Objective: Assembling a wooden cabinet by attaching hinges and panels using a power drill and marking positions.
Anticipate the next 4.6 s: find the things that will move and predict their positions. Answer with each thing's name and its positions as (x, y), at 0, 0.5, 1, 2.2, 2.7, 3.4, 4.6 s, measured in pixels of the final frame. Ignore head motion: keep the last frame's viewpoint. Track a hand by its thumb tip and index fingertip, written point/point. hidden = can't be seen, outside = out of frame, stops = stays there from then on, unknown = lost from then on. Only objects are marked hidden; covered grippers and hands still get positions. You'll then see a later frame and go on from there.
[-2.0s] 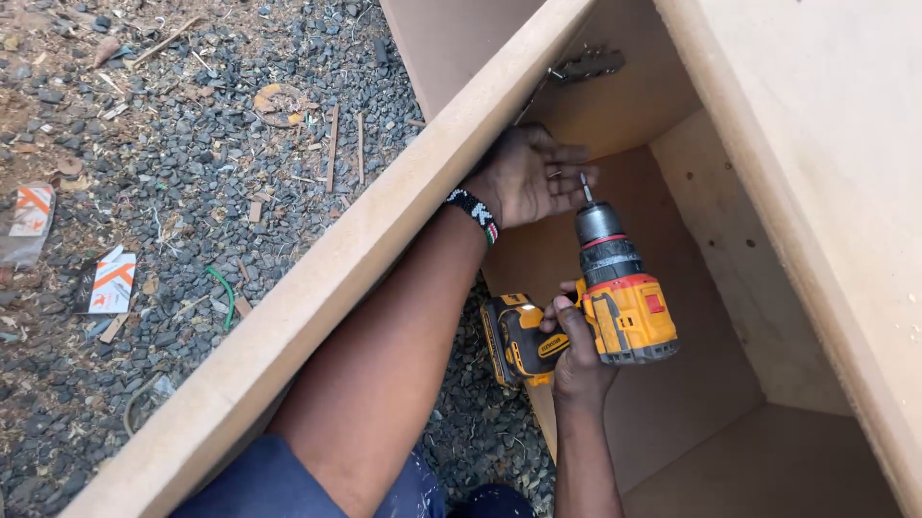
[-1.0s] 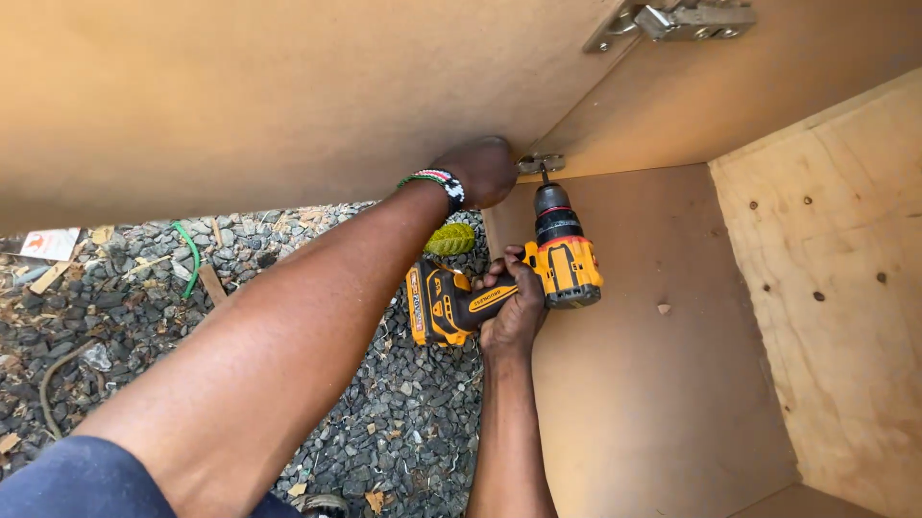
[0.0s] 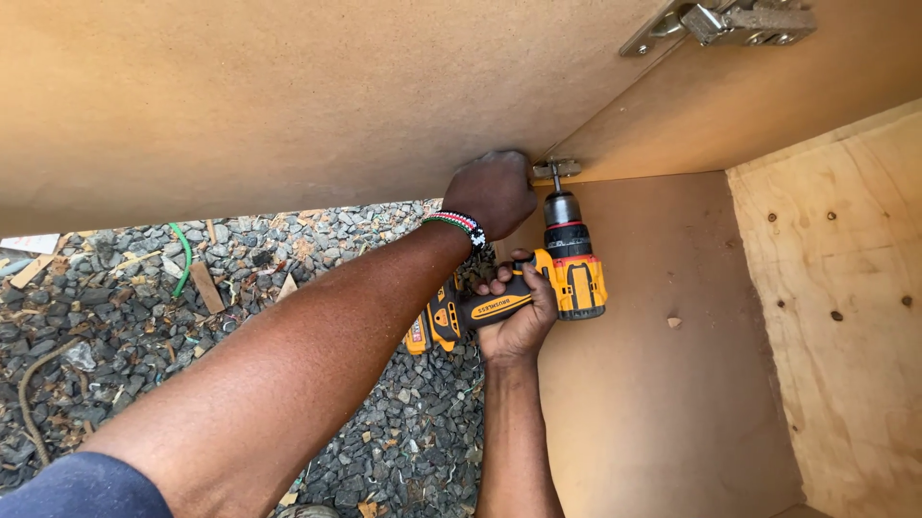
yellow and black cordless drill: (545, 285) (546, 283) (544, 288) (548, 304) (553, 315) (553, 302) (548, 305)
hinged wooden cabinet door: (303, 94) (306, 99) (299, 100) (288, 113) (289, 134) (301, 144) (308, 106)
left hand: (523, 183)/(514, 191) (537, 185)/(529, 197) (540, 181)/(530, 193) (556, 165)/(551, 185) (539, 196)/(527, 217) (544, 229)/(538, 242) (546, 216)/(532, 224)
right hand: (526, 269)/(519, 256) (524, 264)/(520, 263) (522, 268)/(521, 274) (524, 286)/(523, 281) (533, 297)/(522, 289) (537, 280)/(532, 283) (533, 276)/(524, 290)

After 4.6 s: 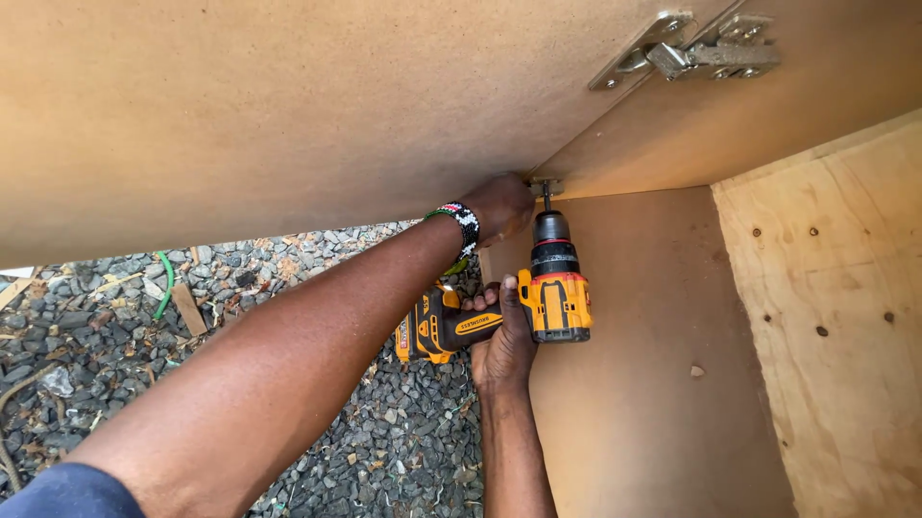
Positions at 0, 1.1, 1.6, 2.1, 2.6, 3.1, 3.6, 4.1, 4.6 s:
yellow and black cordless drill: (524, 308) (529, 303) (528, 326) (527, 355) (519, 326) (543, 357) (582, 407) (549, 410) (534, 403)
hinged wooden cabinet door: (288, 115) (277, 141) (299, 183) (295, 166) (279, 125) (276, 129) (276, 129) (276, 129) (264, 105)
bunch of small screws: hidden hidden hidden hidden hidden (475, 236) (533, 263) (557, 273) (557, 273)
left hand: (527, 221)/(513, 229) (540, 190)/(523, 211) (528, 214)/(520, 215) (514, 221)/(509, 226) (495, 218)/(503, 238) (500, 224)/(502, 241) (538, 255)/(537, 250) (522, 239)/(536, 226) (493, 211)/(488, 219)
right hand: (509, 279)/(501, 293) (510, 273)/(498, 285) (506, 302)/(497, 301) (508, 337)/(509, 316) (503, 309)/(501, 290) (528, 340)/(525, 323) (566, 386)/(563, 368) (532, 395)/(529, 375) (516, 384)/(513, 366)

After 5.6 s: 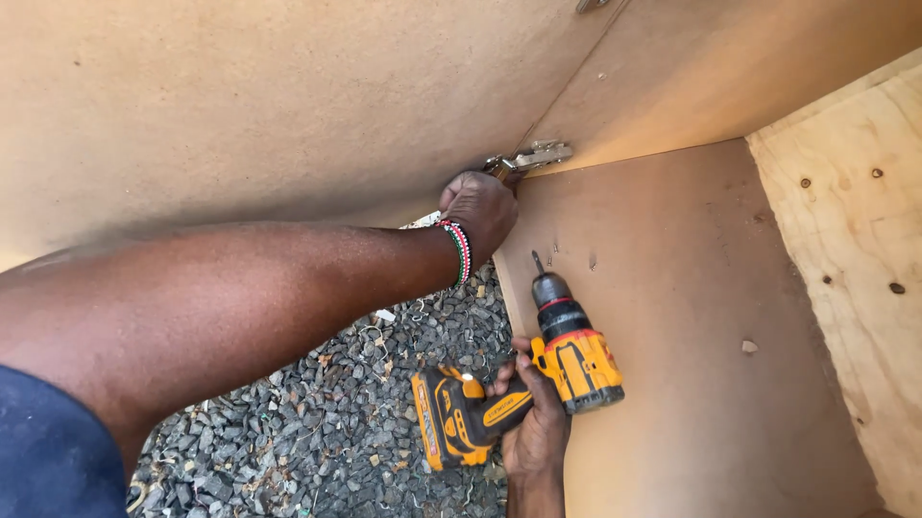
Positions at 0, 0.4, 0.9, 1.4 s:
yellow and black cordless drill: (542, 376) (531, 292) (522, 282) (529, 280)
hinged wooden cabinet door: (267, 101) (265, 99) (267, 87) (283, 89)
left hand: (467, 208)/(464, 220) (493, 204)/(474, 222) (486, 214)/(470, 219) (471, 219)/(459, 226)
right hand: (521, 361)/(518, 340) (513, 284)/(506, 261) (507, 274)/(498, 258) (511, 275)/(503, 250)

